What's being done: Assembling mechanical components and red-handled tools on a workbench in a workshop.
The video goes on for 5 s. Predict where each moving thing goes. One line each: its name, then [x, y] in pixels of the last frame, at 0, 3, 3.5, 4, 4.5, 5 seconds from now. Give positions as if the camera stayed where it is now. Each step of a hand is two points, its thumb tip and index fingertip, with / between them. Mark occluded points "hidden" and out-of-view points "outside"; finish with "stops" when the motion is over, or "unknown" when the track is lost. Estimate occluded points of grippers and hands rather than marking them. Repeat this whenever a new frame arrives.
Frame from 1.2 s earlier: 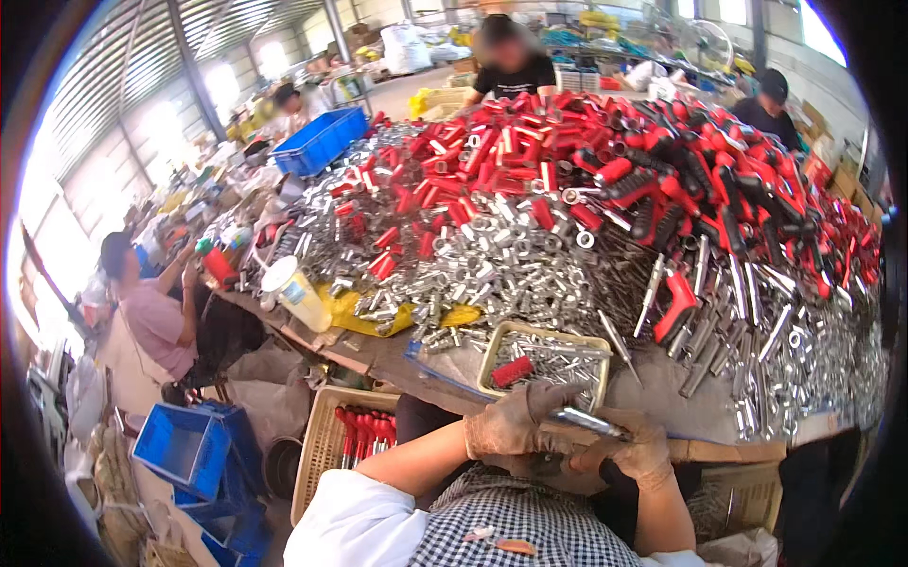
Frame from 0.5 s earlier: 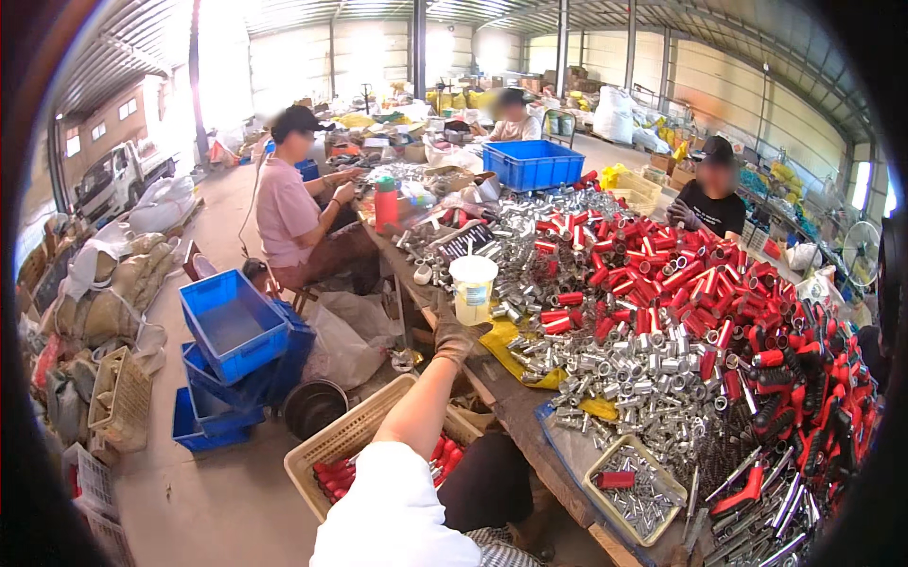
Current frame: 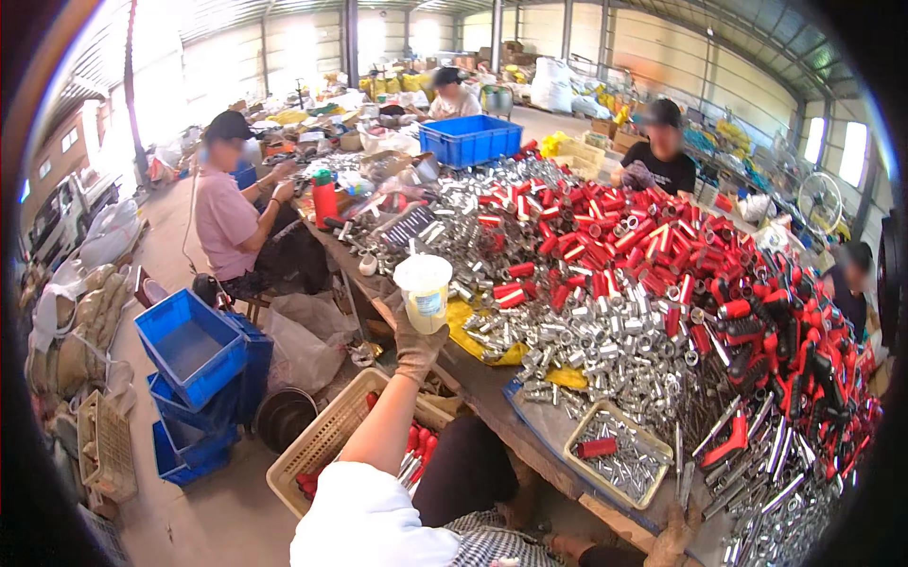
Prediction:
lidded plastic drink cup: [424, 293] hidden hidden [618, 543] [427, 281] [405, 265]
metal plunger rod: [687, 486] [668, 489] [668, 490] [676, 490] [678, 490] [665, 487]
right hand: [675, 507]/[683, 495] [659, 506]/[673, 493] [658, 510]/[669, 497] [669, 512]/[670, 499] [669, 507]/[679, 494] [655, 502]/[666, 491]

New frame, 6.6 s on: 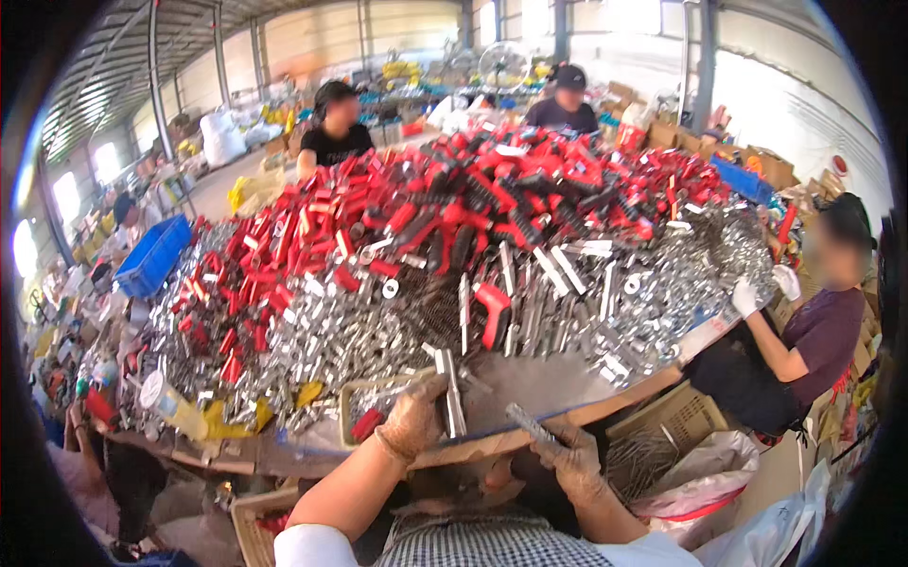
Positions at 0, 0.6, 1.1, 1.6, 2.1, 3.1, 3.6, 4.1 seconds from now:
metal plunger rod: [536, 428] [476, 456] [467, 461] [468, 486] hidden hidden hidden hidden
chrome barrel tube: [451, 393] [372, 420] [387, 443] [409, 479] [433, 484] [460, 454] [466, 478] [457, 492]
left hand: [454, 392]/[464, 376] [367, 408]/[351, 389] [363, 435]/[360, 428] [377, 472]/[389, 469] [412, 462]/[435, 479] [441, 457]/[436, 444] [465, 492]/[459, 476] [459, 511]/[452, 483]
right hand: [538, 443]/[539, 432] [485, 471]/[484, 446] [479, 475]/[479, 451] [480, 497]/[470, 473] [449, 516]/[441, 477] [476, 484]/[478, 458] [474, 496]/[473, 466] [464, 506]/[460, 479]

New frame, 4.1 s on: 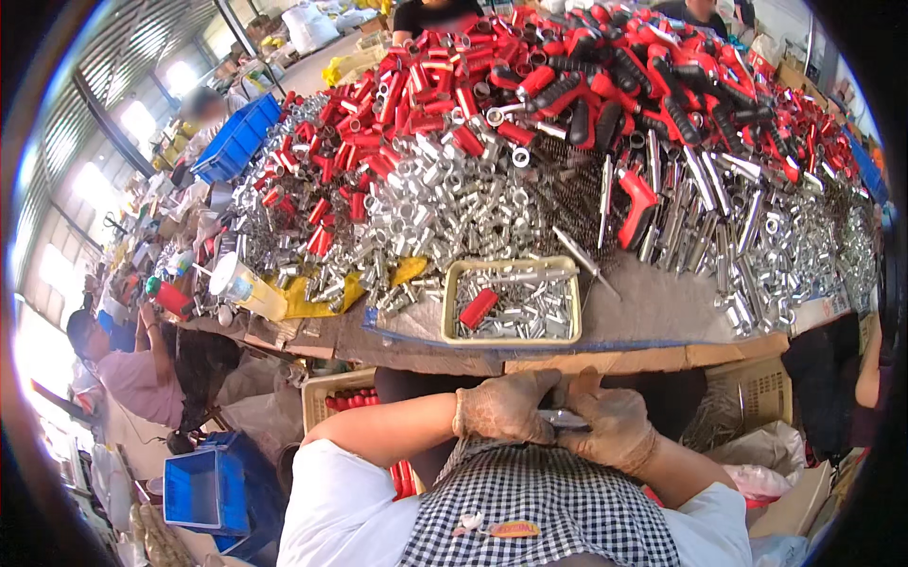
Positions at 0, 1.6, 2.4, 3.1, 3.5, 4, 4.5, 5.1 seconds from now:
chrome barrel tube: [560, 420] [561, 366] [573, 389] [502, 403] [452, 414] hidden hidden hidden
red metal sleeve: [478, 308] [469, 288] [557, 329] [468, 338] [436, 345] [481, 363] [486, 370] [538, 383]
dark coil spring: hidden hidden hidden hidden hidden [558, 224] [546, 221] [556, 362]
left hand: [551, 438]/[551, 402] [473, 305]/[456, 271] [552, 365]/[558, 344] [486, 368]/[509, 357] [454, 366]/[478, 370] [505, 397]/[511, 382] [509, 396]/[506, 378] [525, 394]/[530, 383]
right hand: [558, 434]/[562, 400] [578, 407]/[576, 370] [574, 405]/[548, 399] [501, 416]/[502, 393] [519, 256]/[522, 246] [553, 229]/[561, 213] [555, 240]/[539, 214] [553, 387]/[540, 343]

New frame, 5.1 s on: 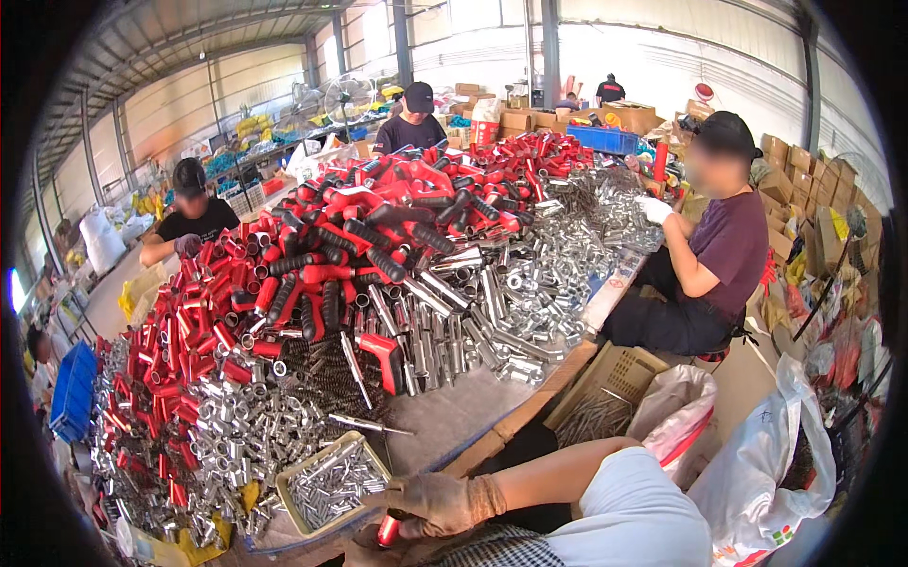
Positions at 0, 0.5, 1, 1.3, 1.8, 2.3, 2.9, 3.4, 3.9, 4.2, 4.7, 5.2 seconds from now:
chrome barrel tube: hidden hidden [363, 562] [325, 566] [314, 558] [302, 549] hidden hidden [267, 541] [302, 560] outside hidden
red metal sleeve: [389, 529] [380, 531] [378, 535] [388, 525] [453, 559] [394, 520] [391, 548] [387, 547] [369, 517] [400, 535] [412, 546] [406, 548]
red pistol-grip handle: [383, 357] [367, 347] [389, 353] [443, 472] [460, 512] [435, 501] [438, 512] [431, 512] [436, 515] [435, 489] [439, 497] [432, 505]
dark coil spring: [390, 507] [391, 510] [392, 513] [409, 503] hidden hidden hidden hidden hidden hidden hidden hidden
left hand: [395, 539]/[394, 530] [395, 536]/[386, 525] [396, 538]/[383, 523] [385, 542]/[365, 523] outside [373, 535]/[360, 527] outside/[406, 548] [388, 566]/[373, 554] [342, 520]/[335, 517] [396, 566]/[396, 549] outside outside
right hand: [403, 524]/[368, 501] [367, 366]/[379, 337] [379, 356]/[374, 356] [453, 489]/[425, 473] [475, 537]/[455, 547] [442, 524]/[406, 499] [427, 535]/[391, 524] [426, 537]/[396, 535] [421, 530]/[416, 528] [434, 514]/[399, 506] [444, 525]/[411, 523] [443, 529]/[409, 523]

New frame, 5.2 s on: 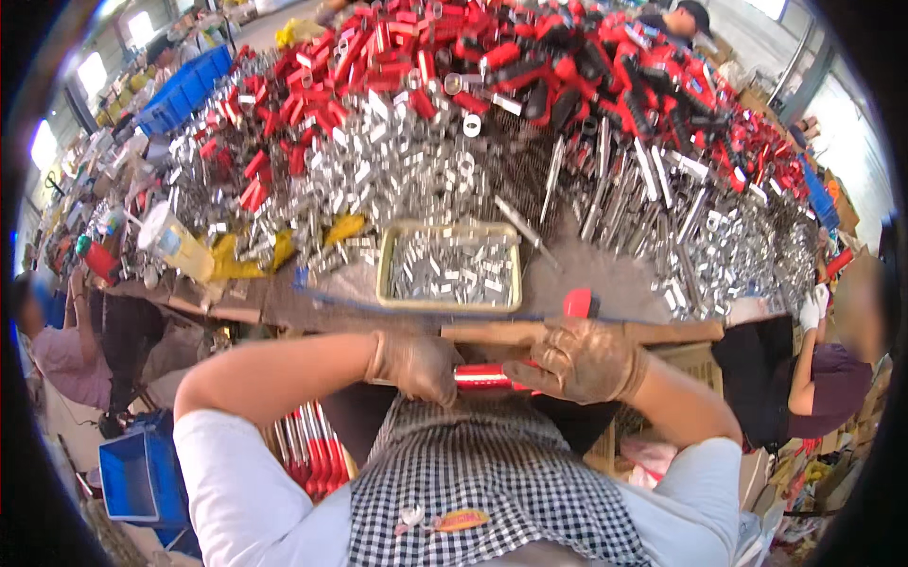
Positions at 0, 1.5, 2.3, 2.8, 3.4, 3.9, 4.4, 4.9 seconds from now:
red metal sleeve: [480, 377] [473, 401] [465, 401] [480, 396] [500, 388] [500, 386] [501, 384] [554, 345]
red pistol-grip handle: [553, 354] [514, 403] [511, 401] [537, 380] [537, 384] [528, 376] [547, 363] [606, 330]
left hand: [446, 409]/[444, 395] [466, 413]/[458, 401] [431, 409]/[429, 397] [456, 405]/[449, 388] [477, 408]/[460, 389] [494, 431]/[487, 415] [501, 411]/[509, 392] [495, 387]/[532, 342]
right hand: [534, 384]/[511, 356] [528, 418]/[518, 402] [511, 420]/[501, 385] [531, 389]/[528, 372] [531, 395]/[530, 379] [521, 375]/[526, 367] [554, 381]/[554, 363] [594, 353]/[593, 315]

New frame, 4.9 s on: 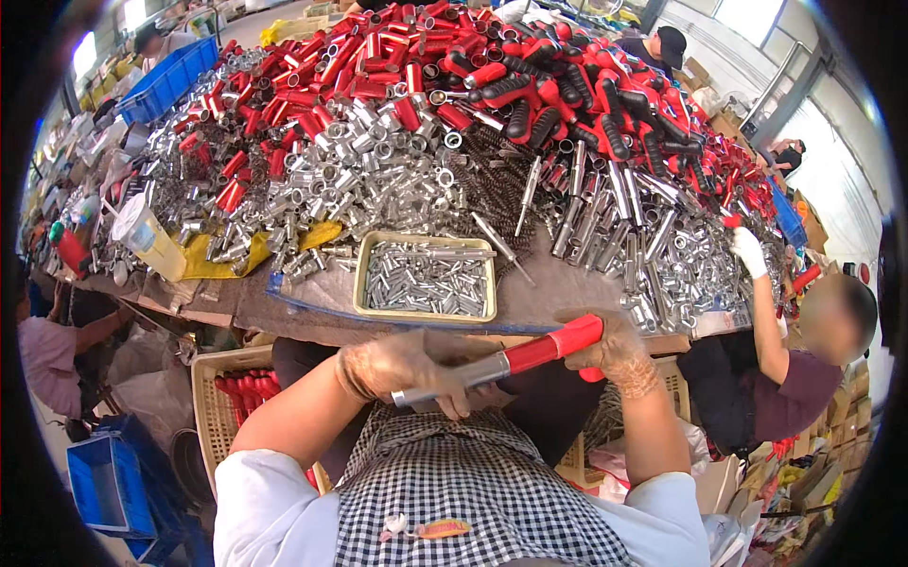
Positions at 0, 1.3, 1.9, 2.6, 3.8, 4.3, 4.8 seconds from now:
chrome barrel tube: [451, 380] [321, 321] [363, 372] [350, 373] [367, 381] [414, 364] [411, 383]
red pistol-grip handle: [579, 339] [316, 410] [316, 424] [317, 438] hidden [352, 431] [349, 437]
small silver nozzle fitting: hidden hidden [421, 190] [365, 354] [385, 364] [432, 355] hidden
silver collar nut: hidden hidden hidden hidden [417, 331] [489, 320] [436, 378]
left hand: [473, 396]/[505, 352] [328, 333]/[339, 314] [383, 380]/[388, 359] [370, 382]/[377, 335] [385, 367]/[397, 367] [417, 372]/[436, 356] [438, 394]/[454, 367]
right hand: [567, 361]/[565, 325] [421, 324]/[402, 296] [430, 201]/[427, 193] [354, 378]/[340, 354] [433, 342]/[406, 305] [484, 344]/[467, 306] [448, 380]/[424, 356]

